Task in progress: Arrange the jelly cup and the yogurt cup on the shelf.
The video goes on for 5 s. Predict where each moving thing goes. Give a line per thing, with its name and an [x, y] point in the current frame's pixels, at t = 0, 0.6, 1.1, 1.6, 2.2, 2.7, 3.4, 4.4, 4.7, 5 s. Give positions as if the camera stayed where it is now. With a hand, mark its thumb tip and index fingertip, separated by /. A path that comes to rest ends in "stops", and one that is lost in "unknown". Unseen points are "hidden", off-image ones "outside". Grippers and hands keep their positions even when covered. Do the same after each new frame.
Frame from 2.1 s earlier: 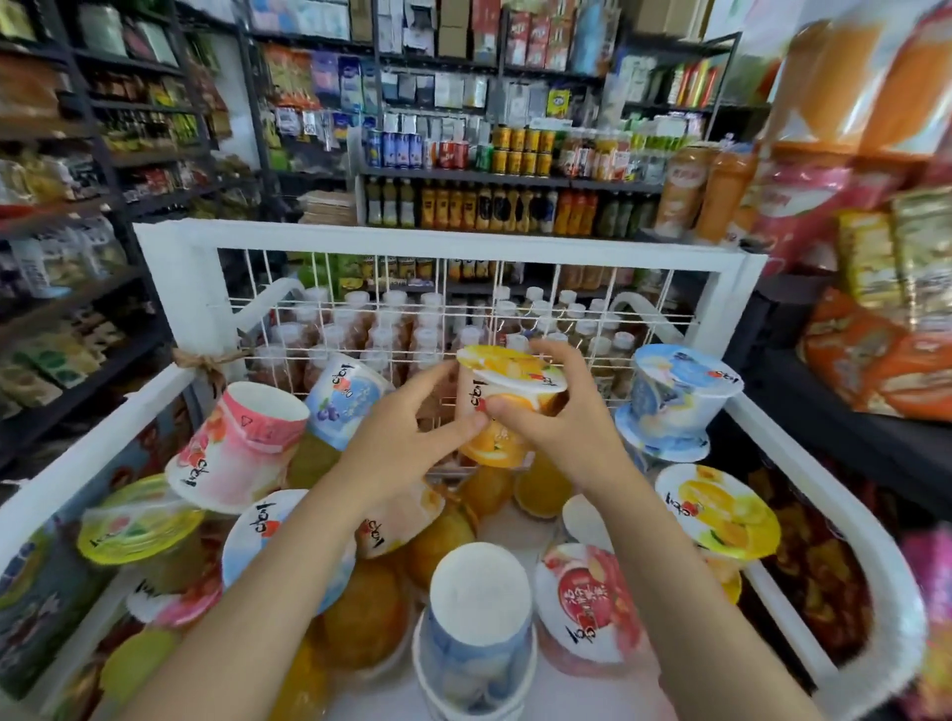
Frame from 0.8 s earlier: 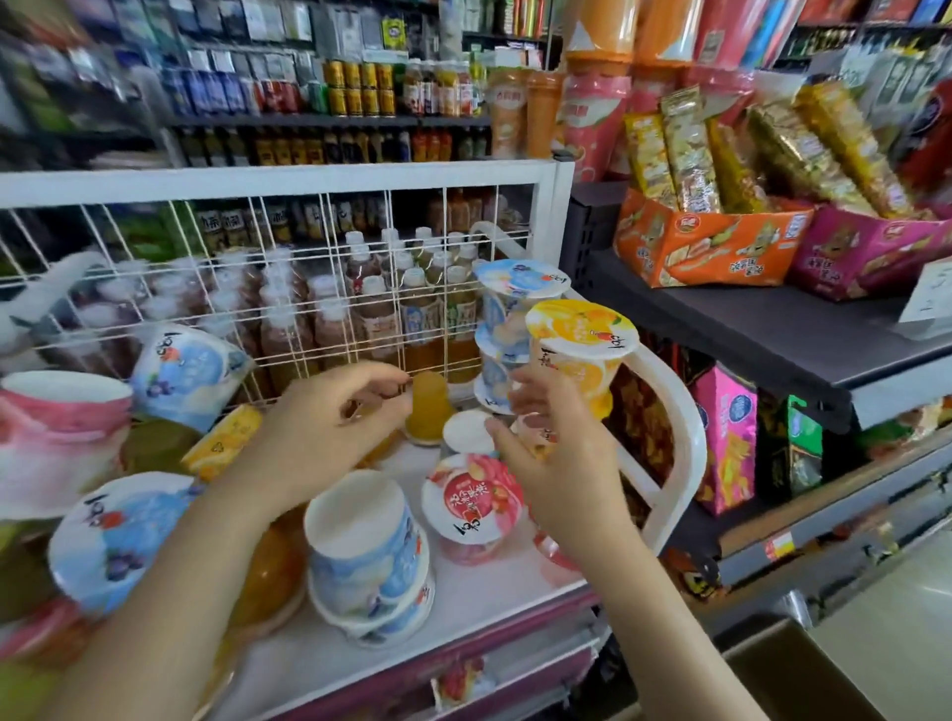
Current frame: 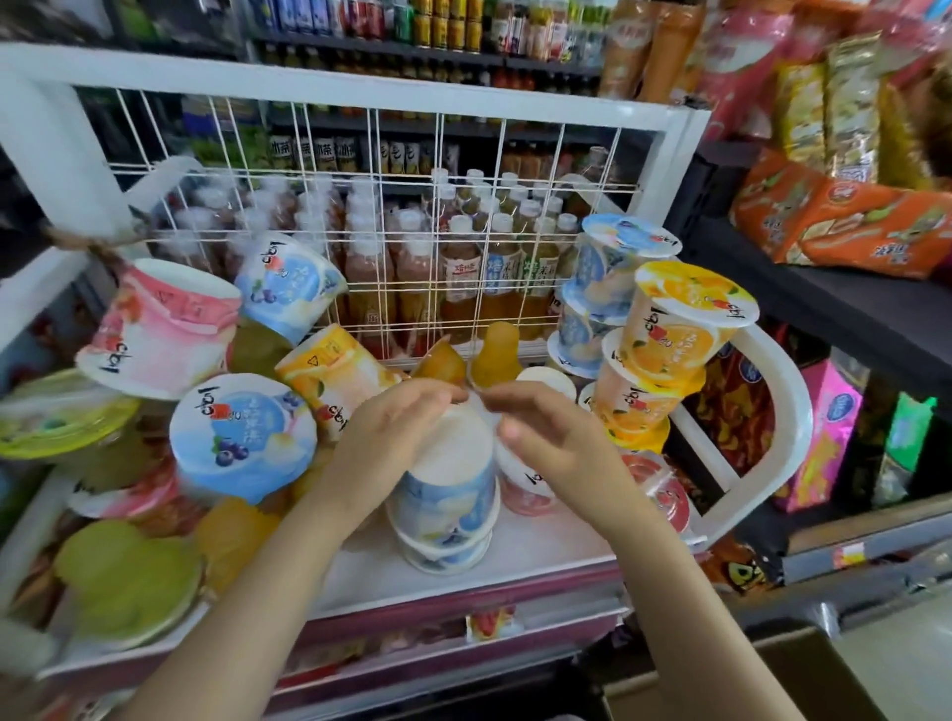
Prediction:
blue yogurt cup: [446, 476] [492, 424] [462, 434] [447, 442] [447, 457] [456, 446] [469, 412] stops
red-lidded orange jelly cup: [497, 357] [497, 357] [497, 357] [497, 357] [497, 357] [497, 357] [496, 366] [446, 274] [327, 271] [270, 349]
left hand: [448, 398]/[473, 400] [414, 467]/[415, 383] [434, 432]/[433, 381] [419, 428]/[429, 392] [432, 436]/[441, 401] [431, 424]/[434, 377] [478, 358]/[484, 350] [461, 318]/[463, 322] [330, 277]/[348, 290] [298, 356]/[259, 317]
right hand: [486, 426]/[486, 396] [500, 400]/[527, 383] [534, 429]/[507, 406] [519, 400]/[480, 390] [500, 414]/[466, 409] [508, 389]/[497, 376] [480, 343]/[497, 315] [478, 270]/[488, 270] [364, 301]/[379, 280] [290, 396]/[305, 323]

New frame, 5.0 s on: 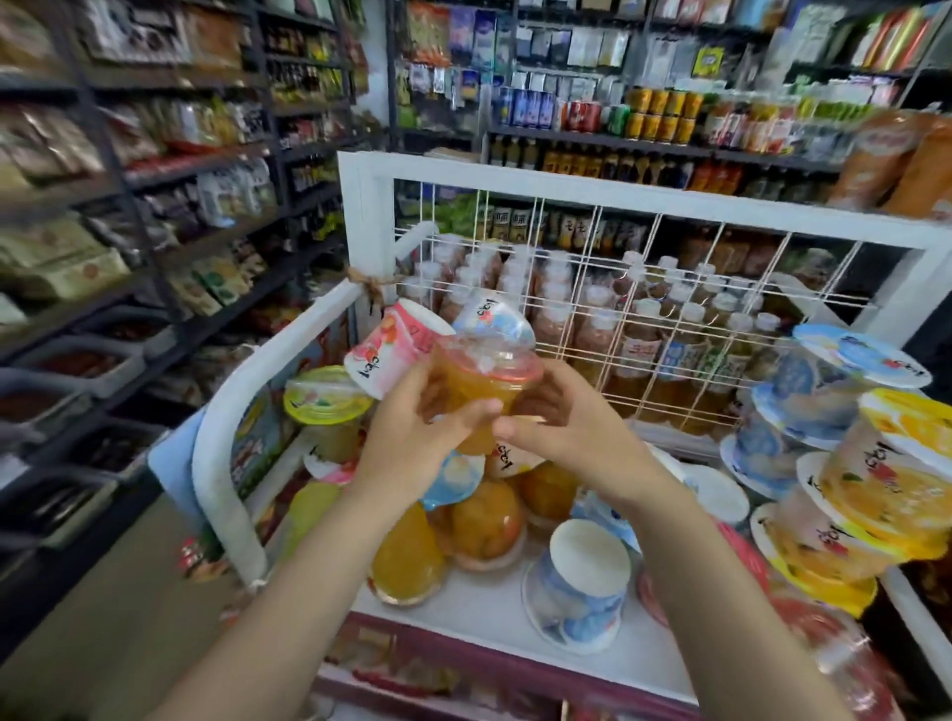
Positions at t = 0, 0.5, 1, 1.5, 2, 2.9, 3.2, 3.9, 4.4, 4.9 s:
blue yogurt cup: [607, 513] [607, 513] [607, 513] [607, 513] [607, 513] [607, 513] [626, 491] [664, 428] [618, 415] [599, 433]
red-lidded orange jelly cup: [482, 389] [532, 446] [514, 557] [497, 590] [489, 564] [506, 577] stops
left hand: [505, 401]/[480, 362] [538, 489]/[528, 427] [443, 549]/[437, 483] [435, 569]/[425, 482] [432, 566]/[430, 490] [430, 574]/[426, 503] [590, 494]/[583, 447] [640, 473]/[609, 385] [648, 454]/[612, 368] [634, 459]/[590, 390]
right hand: [489, 431]/[508, 374] [523, 469]/[520, 393] [488, 593]/[507, 514] [454, 622]/[508, 551] [444, 589]/[507, 529] [537, 544]/[563, 522] [647, 492]/[692, 449] [671, 398]/[681, 380] [693, 420]/[668, 428] [645, 449]/[678, 425]

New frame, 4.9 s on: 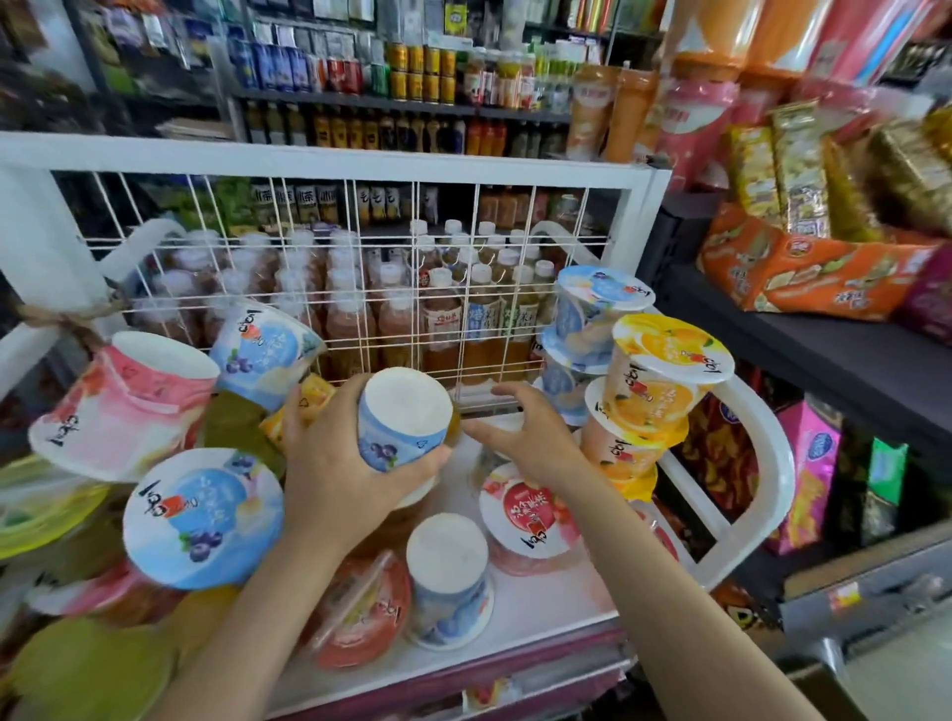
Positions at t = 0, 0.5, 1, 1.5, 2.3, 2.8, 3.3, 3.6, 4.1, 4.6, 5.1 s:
blue yogurt cup: [403, 431] [386, 425] [389, 424] [378, 424] [380, 424] [387, 424] [490, 370] [499, 390] [492, 382] [509, 379] [504, 381]
blue yogurt cup: [491, 464] [470, 459] [470, 380] [458, 403] [478, 429] [484, 424] [501, 435] stops
left hand: [446, 443]/[388, 383] [424, 448]/[363, 378] [426, 451]/[363, 379] [422, 444]/[359, 373] [422, 447]/[360, 375] [428, 454]/[371, 381] [520, 390]/[481, 333] [499, 408]/[467, 359] [492, 350]/[468, 337] [483, 353]/[482, 364] [488, 369]/[490, 379]
right hand: [465, 420]/[491, 385] [455, 461]/[477, 423] [474, 372]/[515, 353] [462, 414]/[490, 355] [458, 429]/[502, 425] [465, 432]/[482, 403] [504, 410]/[519, 374] [502, 424]/[528, 387] [479, 419]/[521, 355] [525, 380]/[523, 374] [510, 376]/[514, 388]

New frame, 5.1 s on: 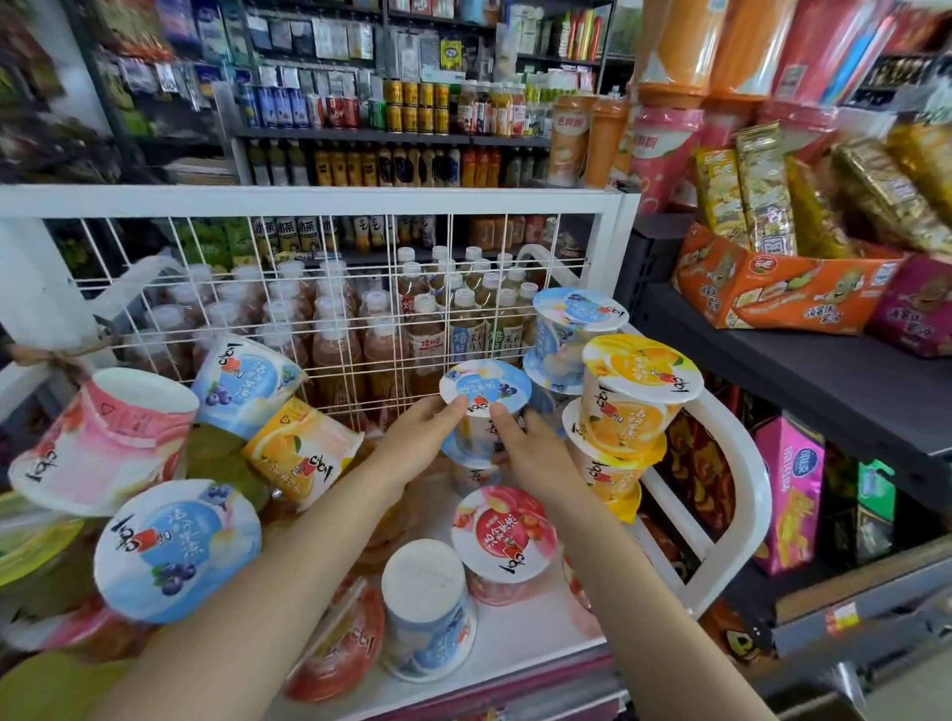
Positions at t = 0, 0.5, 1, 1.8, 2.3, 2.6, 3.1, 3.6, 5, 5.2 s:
blue yogurt cup: [483, 404] [489, 399] [489, 399] [489, 399] [489, 399] [489, 399] [489, 399] [494, 401] [476, 386] [475, 384]
blue yogurt cup: [474, 465] [474, 465] [474, 465] [474, 465] [474, 465] [474, 465] [474, 465] [475, 458] [467, 448] [463, 448]
orange jelly cup: hidden [406, 457] hidden hidden hidden [371, 407] [375, 476] [345, 468] stops
left hand: [466, 393]/[470, 402] [357, 441]/[329, 411] [332, 459]/[298, 418] [332, 461]/[300, 422] [336, 463]/[304, 426] [340, 458]/[314, 428] [426, 512]/[380, 421] [381, 476]/[317, 422] [393, 483]/[322, 426] [383, 484]/[323, 426]
right hand: [488, 399]/[495, 410] [402, 433]/[415, 409] [342, 401]/[379, 414] [359, 421]/[409, 445] [363, 415]/[411, 412] [354, 371]/[381, 368] [394, 424]/[376, 432] [446, 481]/[479, 441] [467, 438]/[496, 415] [444, 414]/[499, 396]

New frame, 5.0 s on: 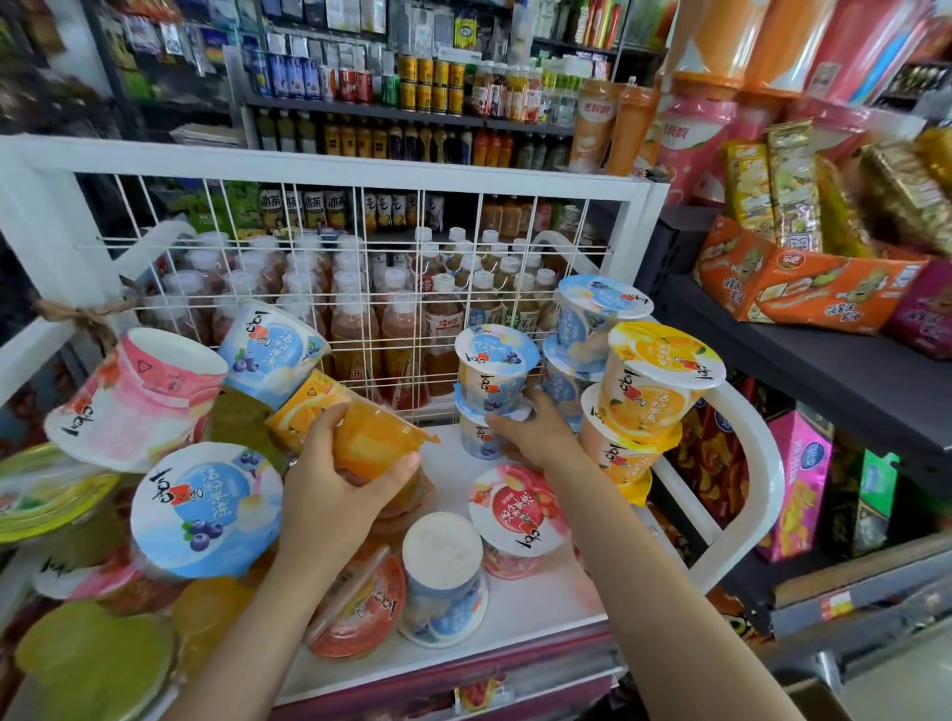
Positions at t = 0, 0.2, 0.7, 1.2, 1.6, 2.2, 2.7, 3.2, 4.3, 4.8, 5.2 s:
yellow yogurt cup: [656, 378] [656, 378] [656, 378] [656, 378] [656, 378] [656, 378] [656, 378] [656, 378] [651, 376] [641, 367] [638, 365]
orange jelly cup: [376, 444] [378, 442] [374, 440] [376, 442] [379, 444] [375, 441] [376, 443] [379, 443] [492, 459] [482, 457] [481, 455]
yellow yogurt cup: [625, 488] [625, 488] [625, 488] [625, 488] [625, 488] [625, 488] [625, 488] [625, 488] [604, 492] [594, 481] [594, 479]
left hand: [420, 454]/[349, 397] [411, 455]/[350, 396] [411, 454]/[349, 395] [410, 456]/[350, 396] [412, 457]/[355, 398] [411, 458]/[353, 397] [413, 459]/[351, 396] [420, 457]/[356, 398] [523, 484]/[483, 416] [511, 476]/[471, 415] [511, 476]/[474, 417]
right hand: [484, 418]/[512, 397] [465, 392]/[515, 379] [486, 359]/[511, 356] [492, 380]/[513, 353] [483, 380]/[543, 342] [456, 358]/[513, 331] [464, 362]/[509, 332] [461, 415]/[518, 355] [591, 496]/[646, 455] [607, 479]/[649, 430] [603, 476]/[644, 425]

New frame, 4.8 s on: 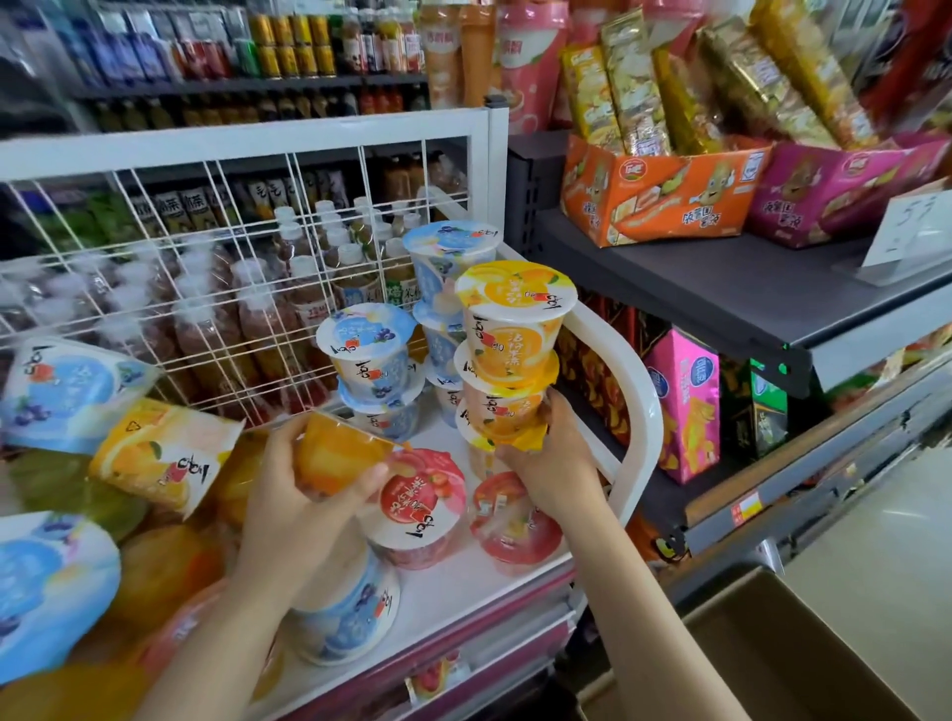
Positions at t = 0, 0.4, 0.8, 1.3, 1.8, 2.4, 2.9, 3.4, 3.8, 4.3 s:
orange jelly cup: [342, 455] [343, 453] [324, 450] [215, 509] [180, 536] outside [347, 547] [417, 570] [427, 554] [421, 572]
pink strawberry yogurt cup: [412, 505] [412, 505] [412, 505] [401, 509] [393, 462] [401, 459] stops
blue yogurt cup: [344, 598] [344, 598] [344, 598] [344, 598] [344, 598] [344, 598] [344, 598] [337, 560] [343, 559] [317, 560]
left hand: [383, 467]/[324, 412] [385, 467]/[330, 413] [368, 472]/[303, 406] [283, 531]/[189, 459] [244, 559]/[158, 475] [61, 654]/outside [289, 596]/[286, 526] [335, 553]/[340, 522] [359, 566]/[340, 529] [351, 548]/[306, 475]
right hand: [502, 441]/[541, 380] [497, 440]/[535, 376] [507, 450]/[539, 402] [357, 530]/[389, 437] [370, 458]/[389, 407] outside/[52, 491] [304, 575]/[363, 466] [390, 588]/[422, 520] [404, 585]/[414, 531] [426, 530]/[412, 512]

